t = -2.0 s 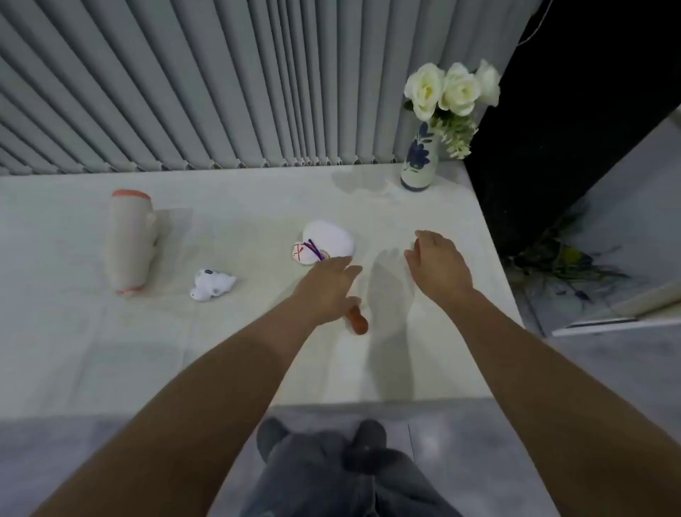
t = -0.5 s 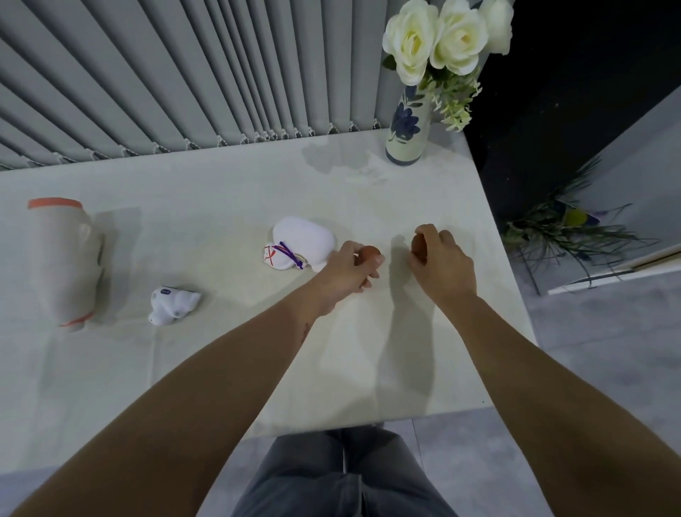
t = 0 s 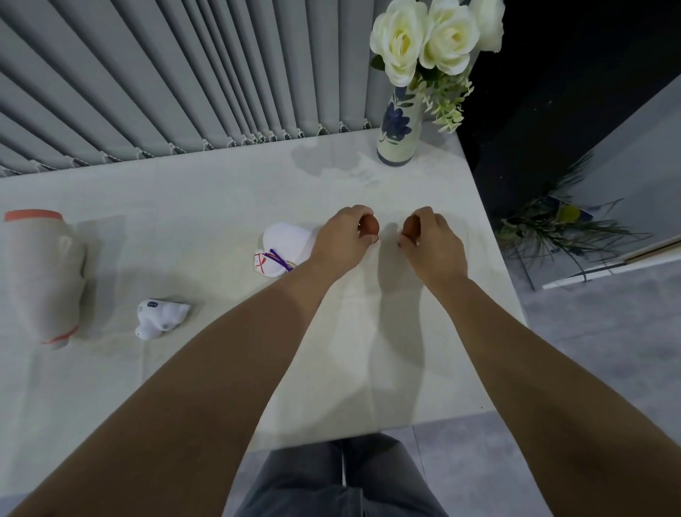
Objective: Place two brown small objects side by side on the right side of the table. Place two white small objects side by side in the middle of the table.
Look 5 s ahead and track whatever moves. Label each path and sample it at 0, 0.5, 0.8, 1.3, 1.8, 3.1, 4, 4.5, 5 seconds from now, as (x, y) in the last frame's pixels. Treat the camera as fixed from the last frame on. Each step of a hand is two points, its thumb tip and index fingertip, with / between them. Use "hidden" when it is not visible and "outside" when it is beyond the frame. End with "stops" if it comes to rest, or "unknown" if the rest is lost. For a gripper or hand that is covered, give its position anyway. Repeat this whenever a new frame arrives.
white lucky cat figurine with purple ribbon: (283, 249) (283, 249) (283, 249) (283, 249) (283, 249) (283, 222) (304, 227) (314, 224) (315, 225)
small white spotted animal figurine: (161, 318) (161, 318) (161, 318) (161, 318) (161, 318) (182, 276) (242, 243) (263, 237) (265, 234)
left hand: (373, 237)/(371, 220) (367, 237)/(364, 214) (370, 232)/(370, 211) (370, 231)/(367, 205) (281, 242)/(279, 227) (192, 275)/(178, 276) (250, 251)/(232, 246) (259, 244)/(251, 231) (251, 239)/(253, 218)
right hand: (407, 235)/(414, 229) (407, 240)/(413, 225) (403, 231)/(406, 221) (403, 230)/(409, 204) (337, 251)/(334, 225) (304, 236)/(288, 206) (324, 237)/(316, 212) (332, 235)/(322, 209) (335, 235)/(320, 209)

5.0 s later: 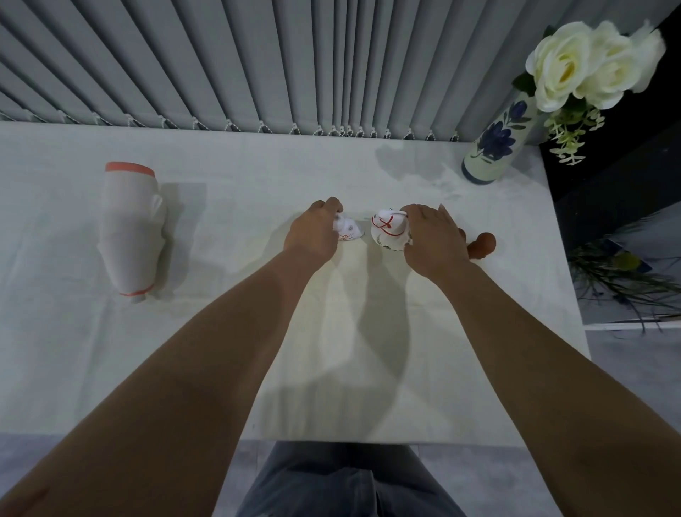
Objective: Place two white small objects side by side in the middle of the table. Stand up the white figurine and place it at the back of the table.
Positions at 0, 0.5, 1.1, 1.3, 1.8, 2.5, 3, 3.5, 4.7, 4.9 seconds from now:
white lucky cat figurine with purple ribbon: (392, 228) (391, 227) (407, 231) stops
tall white doll figurine with orange base: (132, 229) (132, 229) (132, 229) (132, 229) (126, 224) (134, 216) (134, 215) (159, 223) (206, 210) (245, 193)
left hand: (332, 230)/(336, 210) (331, 233)/(336, 208) (279, 255)/(269, 226) (214, 260)/(207, 229) (70, 266)/(68, 213) (113, 263)/(104, 203) (140, 258)/(117, 202) (156, 254)/(150, 208) (205, 246)/(188, 200) (240, 229)/(231, 183)
right hand: (417, 243)/(406, 214) (416, 244)/(408, 210) (349, 238)/(358, 208) (286, 250)/(295, 220) (99, 288)/(148, 245) (143, 268)/(170, 238) (98, 221)/(137, 199) (102, 194)/(161, 191) (205, 255)/(234, 222) (243, 238)/(269, 212)

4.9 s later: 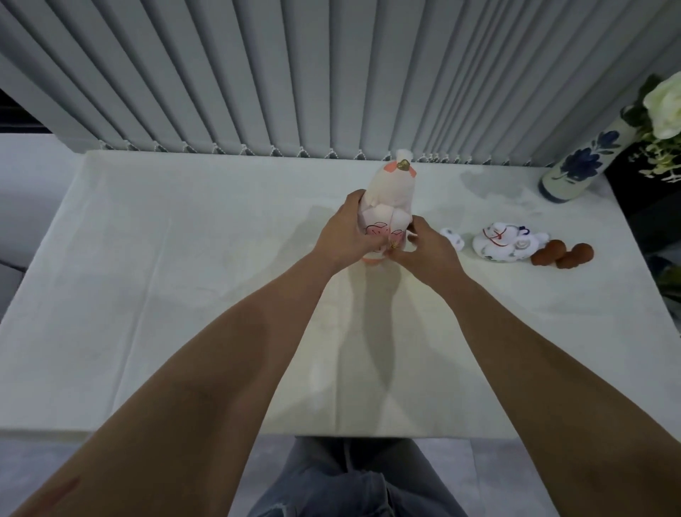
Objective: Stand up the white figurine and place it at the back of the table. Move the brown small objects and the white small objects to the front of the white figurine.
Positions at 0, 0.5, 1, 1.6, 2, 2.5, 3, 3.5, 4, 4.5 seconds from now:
small brown gourd-shaped ornament: (549, 253) (549, 253) (549, 253) (549, 253) (549, 253) (549, 253) (549, 253) (549, 253) (554, 252) (554, 217)
small brown gourd-shaped ornament: (576, 256) (576, 256) (576, 256) (576, 256) (576, 256) (576, 256) (576, 256) (576, 256) (576, 255) (578, 227)
tall white doll figurine with orange base: (386, 209) (411, 196) (409, 194) (414, 189) (478, 151) (525, 142) (530, 131) stops
left hand: (386, 239)/(371, 200) (409, 227)/(397, 185) (413, 224)/(395, 180) (414, 217)/(400, 187) (477, 179)/(460, 153) (521, 167)/(504, 145) (525, 157)/(501, 139) (576, 221)/(557, 207) (559, 256)/(553, 243) (563, 219)/(559, 202)
right hand: (381, 248)/(398, 226) (404, 232)/(427, 203) (405, 225)/(424, 200) (402, 225)/(424, 204) (467, 181)/(487, 167) (512, 171)/(533, 159) (528, 160)/(544, 150) (584, 221)/(591, 197) (592, 252)/(586, 239) (592, 224)/(589, 214)

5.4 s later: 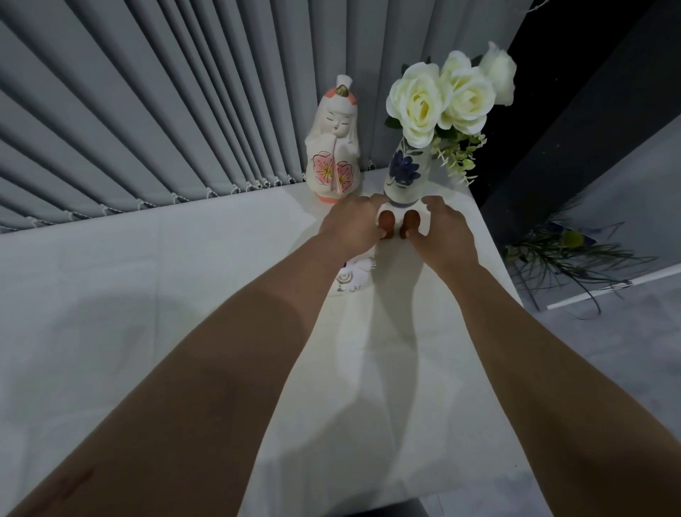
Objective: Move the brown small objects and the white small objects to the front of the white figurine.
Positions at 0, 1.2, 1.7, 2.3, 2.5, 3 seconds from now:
white lucky cat figurine with purple ribbon: (353, 274) (325, 274) (322, 215) stops
small white spotted animal figurine: hidden (271, 285) (272, 218) (277, 210) stops
left hand: (383, 229)/(384, 197) (260, 284)/(264, 270) (266, 221)/(269, 214) (262, 210)/(272, 193) (259, 206)/(275, 190) (262, 212)/(273, 182)
right hand: (415, 217)/(425, 202) (340, 286)/(340, 259) (330, 227)/(337, 199) (339, 232)/(332, 198) stops

